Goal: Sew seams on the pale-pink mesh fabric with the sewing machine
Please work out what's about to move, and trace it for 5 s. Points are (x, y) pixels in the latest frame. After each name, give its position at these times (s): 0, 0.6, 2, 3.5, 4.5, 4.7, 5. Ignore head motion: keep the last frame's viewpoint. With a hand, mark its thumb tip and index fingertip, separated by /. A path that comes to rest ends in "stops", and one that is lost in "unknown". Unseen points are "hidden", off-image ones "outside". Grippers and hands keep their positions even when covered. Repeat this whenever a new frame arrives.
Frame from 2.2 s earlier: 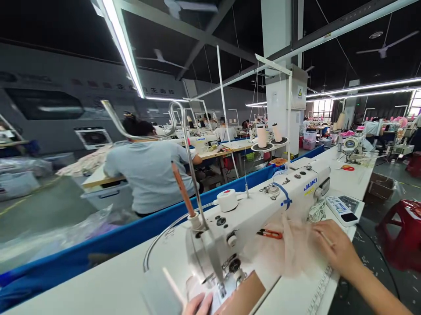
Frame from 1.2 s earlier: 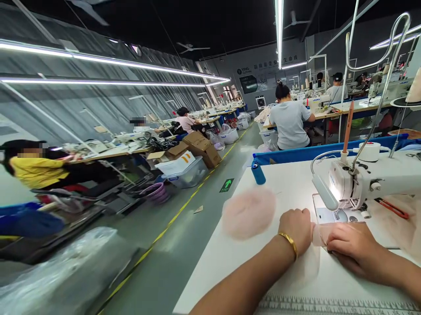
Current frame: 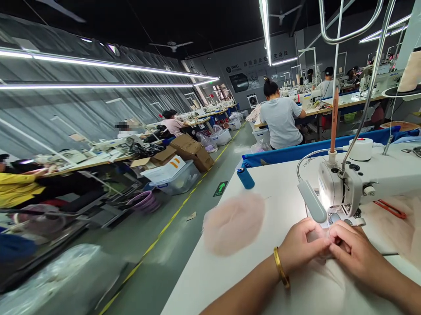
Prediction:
pale-pink mesh piece: (328, 252) (330, 257) (332, 263) (329, 259) stops
left hand: (330, 243)/(318, 244) (330, 242)/(330, 250) (333, 250)/(326, 240) (334, 242)/(326, 238) (330, 240)/(333, 247) (329, 240)/(333, 247) (332, 243)/(331, 244)
right hand: (327, 243)/(335, 253) (330, 238)/(331, 245) (333, 239)/(336, 253) (330, 237)/(329, 240) (332, 237)/(335, 246) stops

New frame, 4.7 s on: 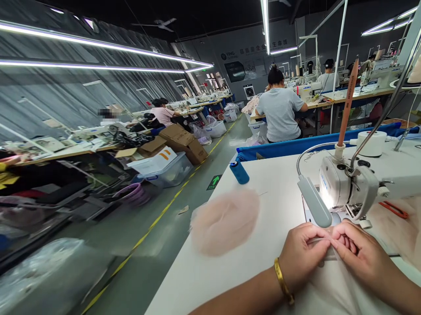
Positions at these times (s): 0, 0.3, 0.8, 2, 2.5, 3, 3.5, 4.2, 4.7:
left hand: (329, 242)/(333, 249) (333, 246)/(331, 246) (338, 248)/(329, 244) (337, 248)/(327, 249) (338, 247)/(331, 245) (333, 241)/(330, 243) (330, 241)/(329, 244) (331, 242)/(332, 239) (337, 248)/(332, 243)

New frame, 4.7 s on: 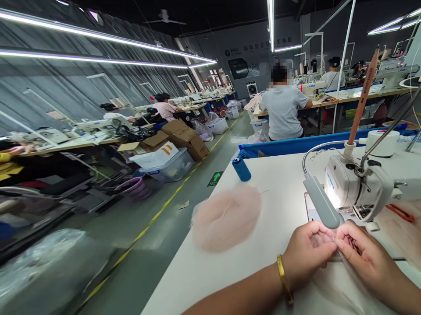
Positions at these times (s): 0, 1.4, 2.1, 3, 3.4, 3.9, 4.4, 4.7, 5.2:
pale-pink mesh piece: (336, 261) (337, 249) (335, 241) (336, 231) (334, 230) (335, 232) (338, 238) stops
left hand: (341, 249)/(335, 244) (326, 244)/(330, 247) (326, 235)/(332, 238) (324, 240)/(334, 233) (330, 231)/(331, 246) (326, 238)/(337, 239) (331, 257)/(335, 259) (331, 253)/(333, 256) (326, 249)/(328, 253)
right hand: (338, 238)/(341, 253) (342, 235)/(335, 240) (348, 231)/(338, 232) (346, 229)/(342, 236) (346, 230)/(344, 240) (346, 236)/(344, 246) (353, 252)/(353, 262) (353, 248)/(350, 256) (354, 245)/(338, 247)

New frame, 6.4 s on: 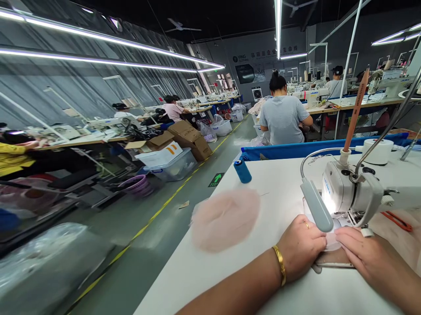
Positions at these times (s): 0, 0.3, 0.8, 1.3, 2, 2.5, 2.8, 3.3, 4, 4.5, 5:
pale-pink mesh piece: (332, 240) (331, 238) (334, 241) (338, 238) (335, 242) (337, 244) (334, 239) (333, 237) (334, 229) stops
left hand: (321, 243)/(320, 251) (321, 241)/(319, 247) (326, 241)/(310, 249) (323, 246)/(309, 245) (328, 252)/(328, 250) (332, 260)/(332, 257) (329, 254)/(330, 251) (329, 256)/(328, 251) (328, 249)/(326, 240) (327, 247)/(326, 242) (326, 244)/(326, 240)
right hand: (349, 243)/(335, 242) (349, 240)/(335, 238) (361, 234)/(352, 237) (372, 231)/(362, 233) (352, 255)/(336, 257) (354, 255)/(342, 262) (357, 250)/(337, 250) (356, 251)/(338, 252) (341, 236)/(334, 238) (346, 246)/(336, 250) (349, 244)/(335, 244)

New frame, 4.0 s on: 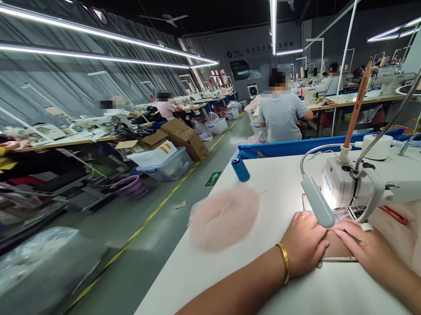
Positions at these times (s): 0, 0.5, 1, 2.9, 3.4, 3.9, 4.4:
pale-pink mesh piece: (334, 224) (334, 227) (333, 226) outside (417, 230) hidden hidden
pale-pink mesh piece: hidden hidden hidden (230, 211) (271, 236) (347, 284) (336, 277)
left hand: (328, 244)/(326, 235) (327, 242)/(325, 237) (325, 239)/(325, 235) (212, 201)/(218, 199) unknown
right hand: (340, 231)/(333, 233) (345, 240)/(335, 245) (348, 238)/(335, 239) (350, 264)/(337, 259) outside/(399, 241) (371, 312)/(355, 306) (367, 273)/(352, 265)

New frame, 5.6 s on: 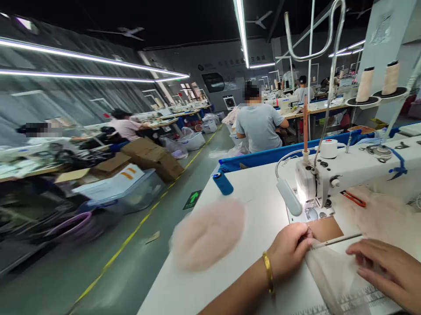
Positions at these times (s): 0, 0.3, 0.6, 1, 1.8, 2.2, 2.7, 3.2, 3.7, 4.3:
pale-pink mesh piece: (330, 270) (322, 262) (317, 259) (315, 263) (316, 264) (315, 265) (315, 265) (314, 265) (315, 264) (314, 261)
left hand: (311, 242)/(308, 247) (318, 241)/(311, 243) (313, 237)/(302, 244) (307, 238)/(306, 244) (312, 242)/(306, 240) (311, 244)/(305, 241) (312, 243)/(304, 241) (312, 243)/(304, 245) (314, 241)/(308, 240) (313, 236)/(316, 233)
right hand: (356, 267)/(345, 255) (313, 250)/(317, 245) (311, 235)/(316, 237) (308, 234)/(314, 242) (311, 232)/(318, 244) (311, 233)/(317, 245) (311, 234)/(317, 245) (313, 235)/(318, 247) (313, 235)/(319, 245) (312, 233)/(312, 237)

